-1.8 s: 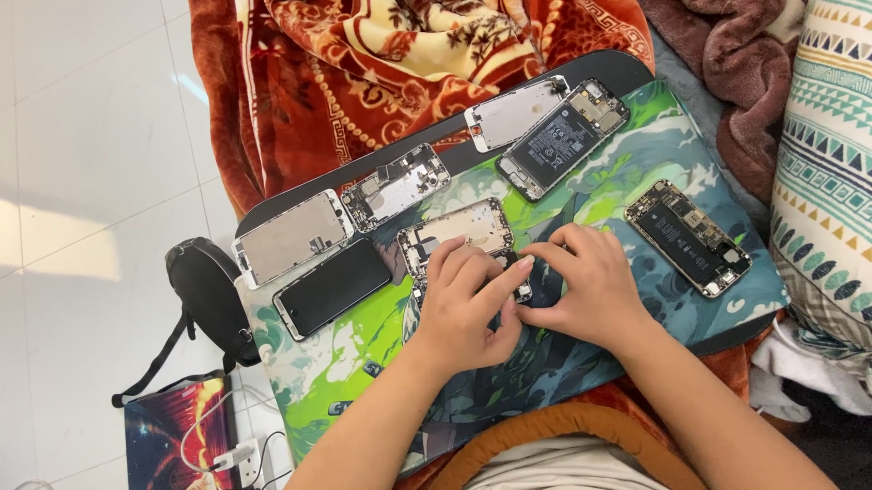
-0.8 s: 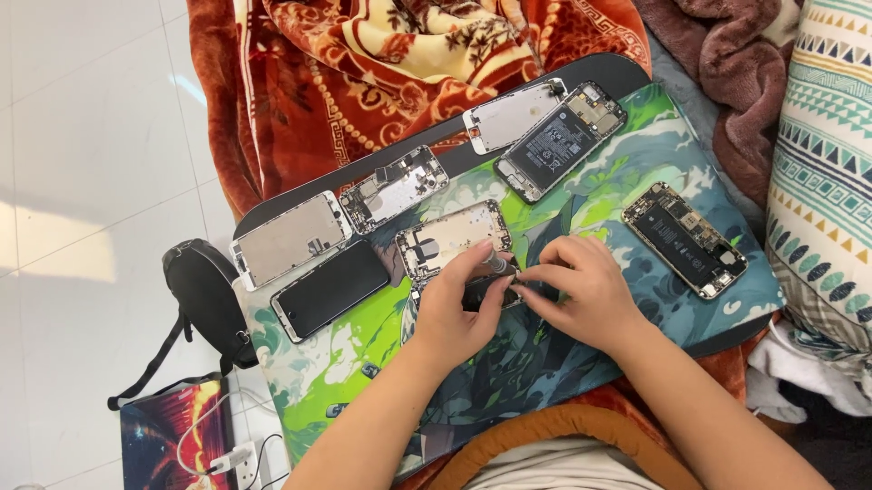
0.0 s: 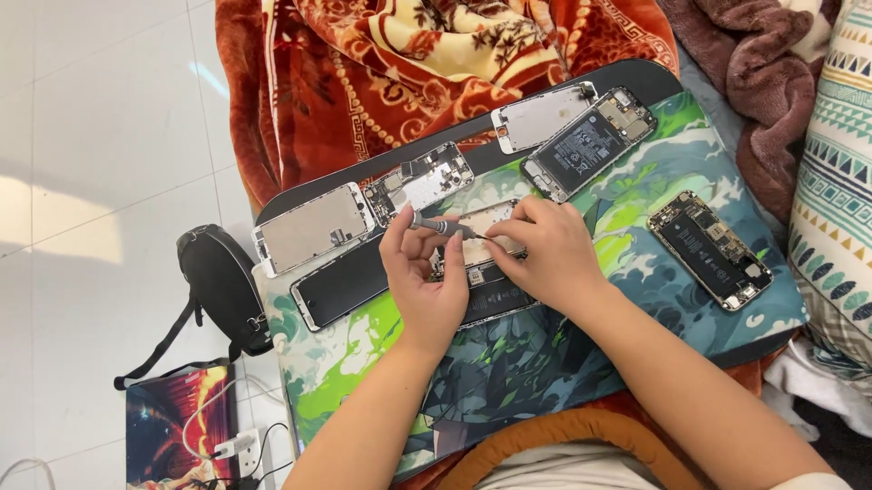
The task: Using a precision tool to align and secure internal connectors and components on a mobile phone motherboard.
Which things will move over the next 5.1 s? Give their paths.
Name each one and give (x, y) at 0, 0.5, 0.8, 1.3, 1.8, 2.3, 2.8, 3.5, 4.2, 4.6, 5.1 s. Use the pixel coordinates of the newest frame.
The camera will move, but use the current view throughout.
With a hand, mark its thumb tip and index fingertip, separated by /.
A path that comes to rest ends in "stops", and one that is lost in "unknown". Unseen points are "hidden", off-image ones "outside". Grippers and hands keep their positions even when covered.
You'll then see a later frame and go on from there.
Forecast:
silver precision screwdriver: (444, 227) (489, 244) (531, 258) (532, 256) hidden hidden hidden (508, 247) (442, 225) (445, 230) (527, 266)
left hand: (456, 240)/(406, 209) (500, 262)/(477, 221) (531, 268)/(535, 231) (531, 266)/(536, 230) (523, 280)/(567, 244) (517, 293)/(569, 244) (514, 297)/(564, 241) (514, 262)/(497, 221) (452, 238)/(401, 206) (457, 241)/(409, 210) (530, 277)/(528, 241)
right hand: (493, 240)/(490, 239) (541, 297)/(548, 261) (535, 308)/(545, 263) (535, 307)/(544, 264) (534, 304)/(552, 265) (535, 306)/(551, 263) (536, 307)/(550, 264) (536, 295)/(544, 261) (492, 244)/(491, 248) (521, 242)/(516, 246) (533, 314)/(540, 259)

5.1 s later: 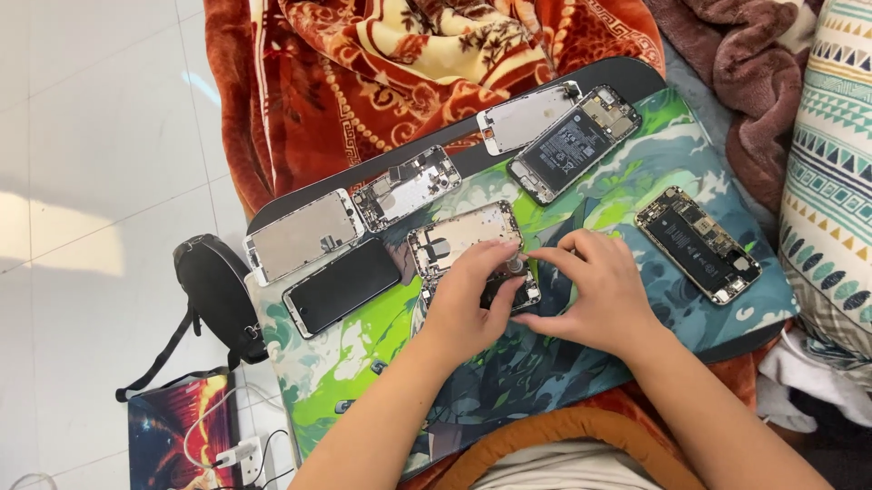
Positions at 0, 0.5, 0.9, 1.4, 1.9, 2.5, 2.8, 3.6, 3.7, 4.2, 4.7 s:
silver precision screwdriver: (514, 264) (524, 263) (533, 276) hidden hidden hidden (518, 266) (505, 257) (506, 259) (528, 265) (529, 266)
left hand: (517, 275)/(513, 238) (522, 273)/(528, 239) (519, 286)/(543, 248) (510, 306)/(561, 266) (513, 308)/(557, 269) (528, 290)/(556, 253) (521, 276)/(519, 244) (511, 269)/(496, 236) (511, 270)/(496, 237) (528, 273)/(532, 243) (529, 273)/(534, 243)
right hand: (523, 311)/(528, 256) (525, 307)/(533, 258) (522, 303)/(537, 258) (517, 304)/(531, 259) (517, 306)/(531, 257) (521, 303)/(536, 258) (521, 306)/(531, 258) (535, 277)/(536, 278) (534, 282)/(532, 274) (524, 307)/(533, 260) (524, 308)/(533, 262)

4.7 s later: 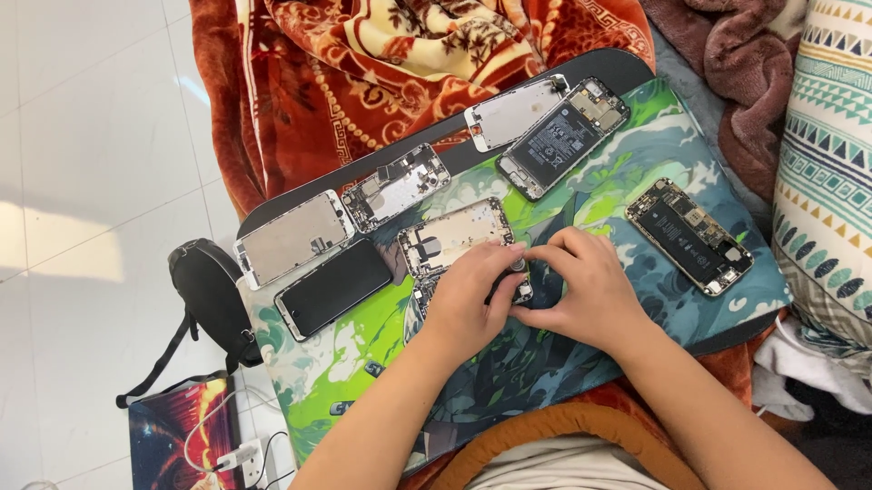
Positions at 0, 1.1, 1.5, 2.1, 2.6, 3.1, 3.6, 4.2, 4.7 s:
silver precision screwdriver: (518, 264) (520, 265) (521, 265) hidden hidden hidden hidden (476, 243) (462, 229)
left hand: (519, 272)/(523, 241) (544, 276)/(539, 253) (539, 272)/(527, 242) (545, 275)/(538, 248) (534, 273)/(544, 255) (541, 277)/(535, 251) (530, 272)/(536, 251) (489, 252)/(466, 222) (471, 243)/(456, 207)
right hand: (516, 306)/(524, 260) (518, 298)/(530, 260) (516, 301)/(525, 259) (515, 297)/(530, 262) (517, 296)/(534, 266) (519, 287)/(533, 267) (517, 296)/(531, 265) (512, 305)/(522, 261) (510, 308)/(521, 262)

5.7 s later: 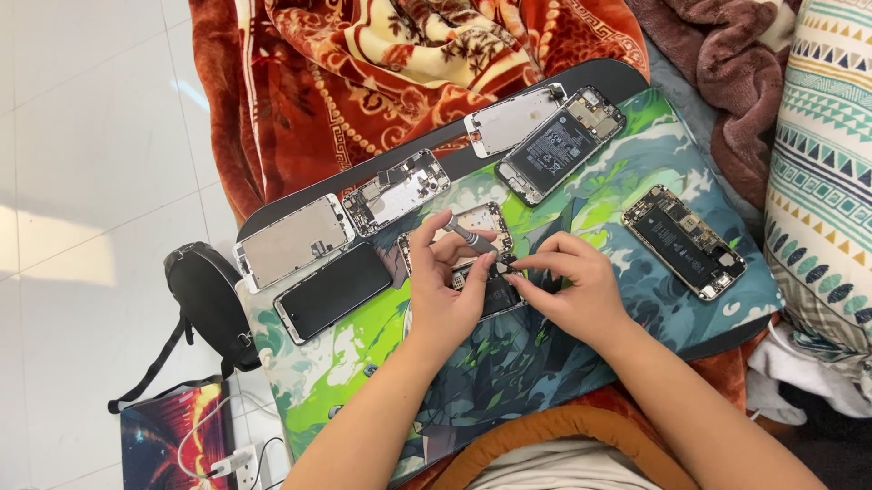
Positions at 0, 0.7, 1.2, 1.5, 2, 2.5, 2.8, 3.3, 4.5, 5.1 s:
silver precision screwdriver: (470, 240) (472, 239) (448, 232) (433, 240) (421, 255) (435, 251) (437, 252) (455, 261) hidden (462, 261)
left hand: (491, 256)/(446, 211) (493, 258)/(449, 212) (453, 240)/(409, 202) (451, 256)/(402, 215) (438, 270)/(402, 232) (450, 265)/(422, 229) (451, 266)/(427, 228) (466, 264)/(462, 240) (478, 265)/(470, 249) (480, 262)/(465, 241)
right hand: (517, 274)/(514, 269) (519, 270)/(515, 269) (514, 284)/(516, 265) (508, 305)/(511, 260) stops

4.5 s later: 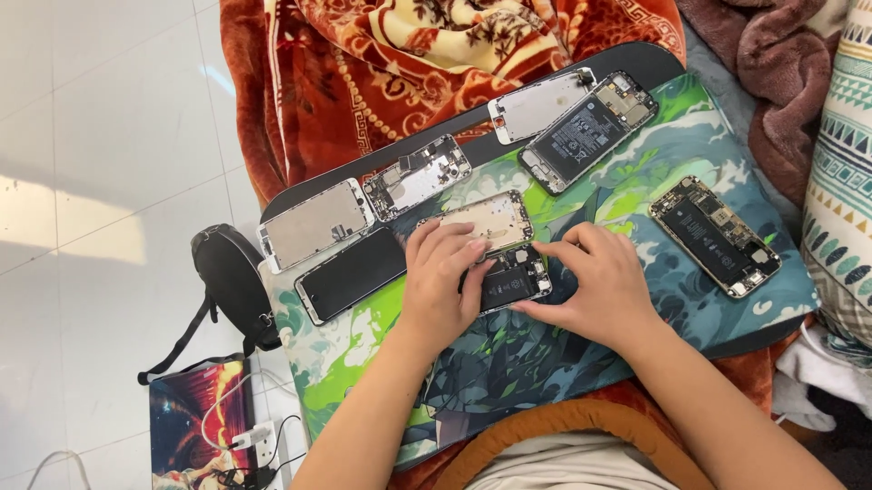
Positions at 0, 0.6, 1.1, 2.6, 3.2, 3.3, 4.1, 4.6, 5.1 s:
silver precision screwdriver: hidden (478, 251) (474, 248) (456, 205) (471, 207) (470, 207) (476, 219) (480, 219) (485, 220)
left hand: (493, 256)/(485, 239) (496, 253)/(481, 231) (483, 251)/(477, 227) (470, 217)/(443, 176) (483, 219)/(465, 182) (482, 220)/(462, 183) (499, 237)/(449, 190) (504, 238)/(455, 192) (506, 239)/(457, 192)
right hand: (521, 300)/(534, 249) (521, 300)/(533, 249) (520, 300)/(534, 248) (517, 300)/(532, 248) (513, 303)/(530, 246) (514, 302)/(530, 243) (527, 263)/(525, 260) stops

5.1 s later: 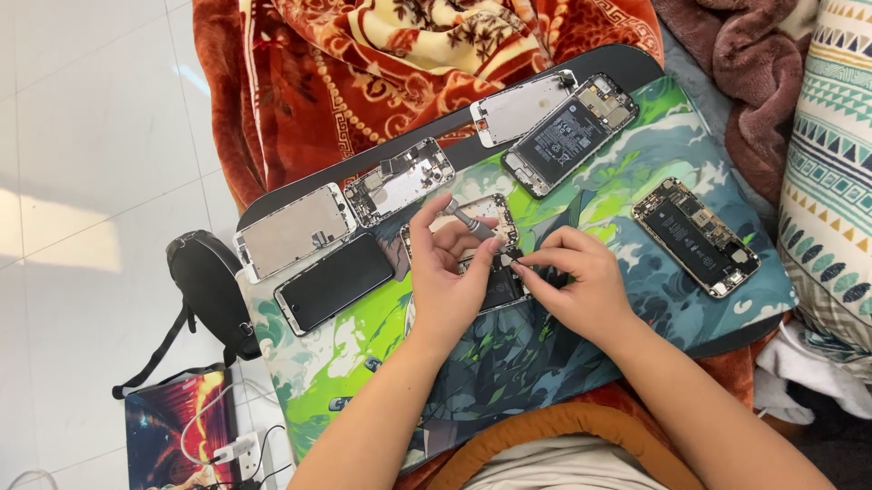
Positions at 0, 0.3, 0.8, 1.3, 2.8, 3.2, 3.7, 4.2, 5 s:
silver precision screwdriver: (474, 225) (474, 225) (500, 237) (508, 239) (526, 252) (524, 253) (526, 261) (429, 212) (444, 212)
left hand: (496, 243)/(446, 196) (498, 241)/(447, 195) (514, 255)/(491, 212) (514, 256)/(502, 214) (536, 256)/(536, 228) (529, 255)/(533, 232) (546, 259)/(539, 233) (443, 225)/(407, 189) (458, 224)/(429, 185)
right hand: (523, 264)/(519, 265) (522, 273)/(521, 258) (519, 303)/(528, 253) (517, 303)/(528, 253) (513, 298)/(535, 256) (514, 298)/(534, 255) (514, 295)/(534, 259) (512, 305)/(526, 258) (511, 305)/(524, 256)

